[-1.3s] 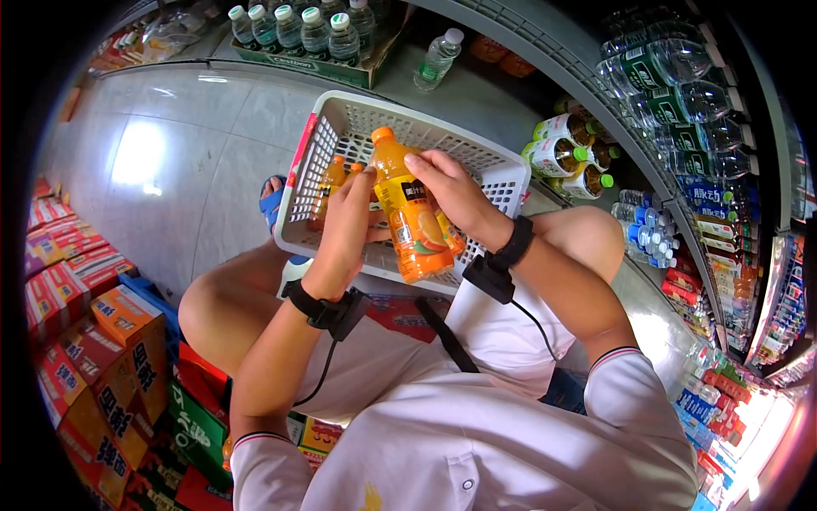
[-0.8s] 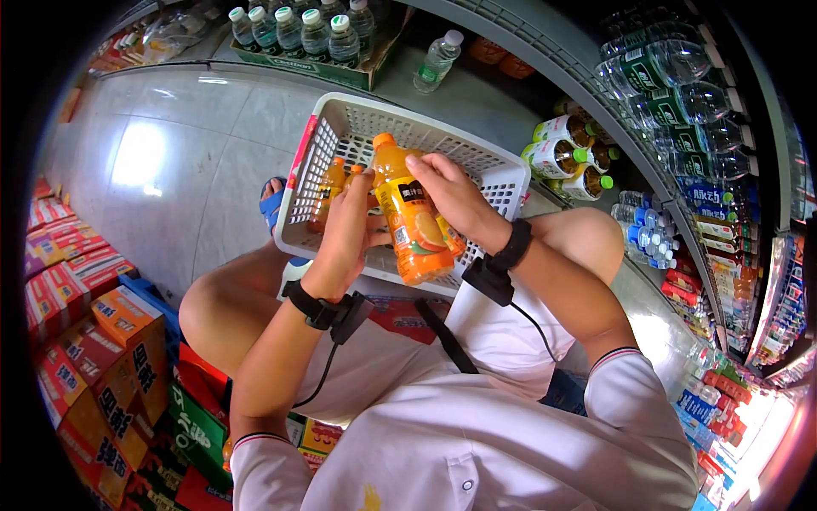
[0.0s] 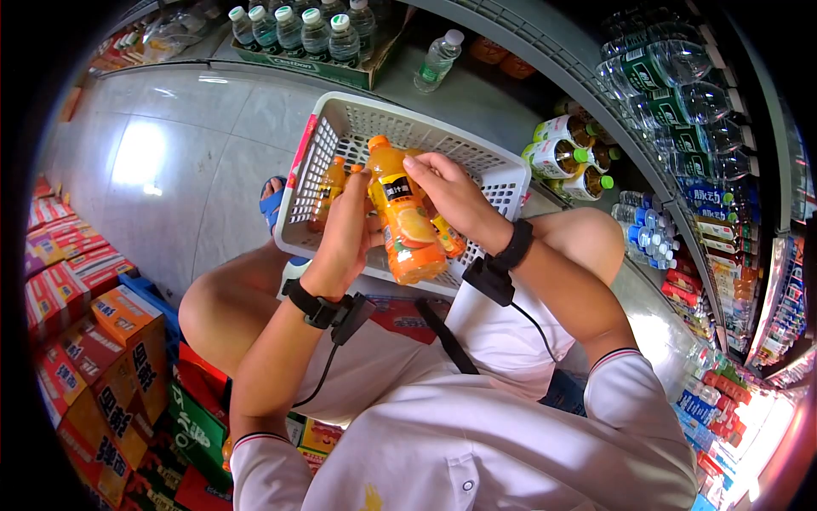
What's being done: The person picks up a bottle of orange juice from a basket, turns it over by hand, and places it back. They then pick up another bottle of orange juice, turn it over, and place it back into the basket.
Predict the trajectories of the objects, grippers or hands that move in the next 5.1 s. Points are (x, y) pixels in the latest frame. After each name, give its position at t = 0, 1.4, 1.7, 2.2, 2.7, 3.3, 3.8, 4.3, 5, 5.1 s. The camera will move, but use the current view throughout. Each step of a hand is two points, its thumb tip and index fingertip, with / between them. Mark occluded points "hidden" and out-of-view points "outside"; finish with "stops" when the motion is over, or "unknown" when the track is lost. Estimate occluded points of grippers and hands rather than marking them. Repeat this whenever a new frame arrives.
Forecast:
orange juice bottle: (401, 211) (393, 213) (393, 215) (390, 215) (397, 210) (405, 197) (414, 192) (422, 185) (412, 180) (410, 180)
left hand: (367, 175)/(390, 179) (359, 169)/(396, 173) (360, 168)/(397, 172) (361, 168)/(396, 170) (357, 170)/(389, 177) (347, 169)/(374, 170) (350, 163)/(369, 163) (362, 162)/(379, 158) (385, 164)/(399, 170) (383, 165)/(398, 170)
right hand: (409, 160)/(406, 171) (405, 164)/(403, 168) (405, 166)/(403, 170) (405, 164)/(400, 167) (401, 172)/(400, 169) (410, 161)/(407, 162) (407, 164)/(407, 176) (423, 150)/(405, 167) (419, 148)/(400, 167) (416, 151)/(398, 168)

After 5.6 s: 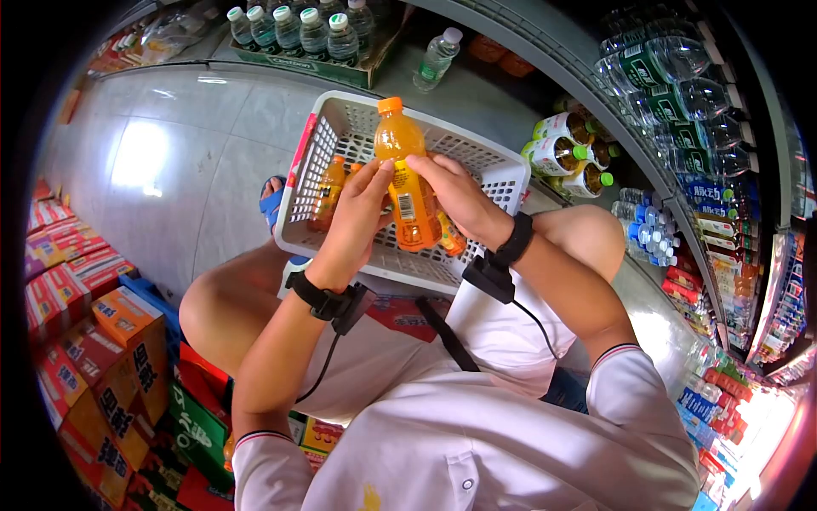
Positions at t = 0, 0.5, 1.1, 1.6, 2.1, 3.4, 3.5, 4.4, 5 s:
right hand: (412, 157)/(401, 172) (410, 160)/(401, 175) (406, 162)/(397, 176) (405, 165)/(402, 177) stops

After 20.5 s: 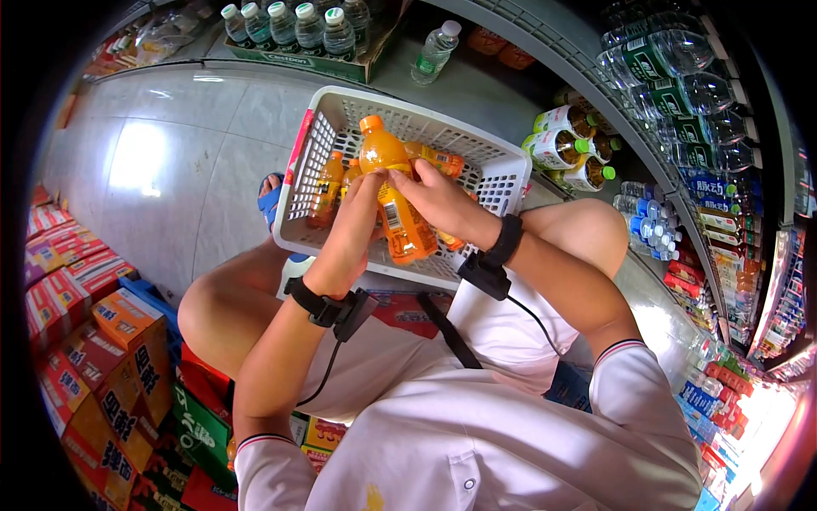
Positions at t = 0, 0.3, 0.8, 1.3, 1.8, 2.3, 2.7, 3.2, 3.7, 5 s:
orange juice bottle: (393, 189) (391, 189) (392, 191) (391, 191) (391, 190) (382, 177) (186, 276) (168, 438) (218, 434) (223, 428)
left hand: (376, 171)/(389, 177) (376, 170)/(388, 176) (378, 173)/(390, 178) (376, 171)/(388, 176) (377, 171)/(388, 176) (392, 166)/(389, 160) (214, 326)/(143, 264) (171, 424)/(162, 444) (208, 423)/(218, 444) (218, 408)/(215, 418)
right hand: (394, 174)/(399, 176) (391, 177)/(397, 180) (391, 174)/(403, 179) (388, 178)/(398, 181) (388, 180)/(399, 180) (394, 186)/(393, 160) (232, 298)/(197, 212) (183, 438)/(159, 429) (222, 378)/(217, 367) (214, 372)/(211, 359)

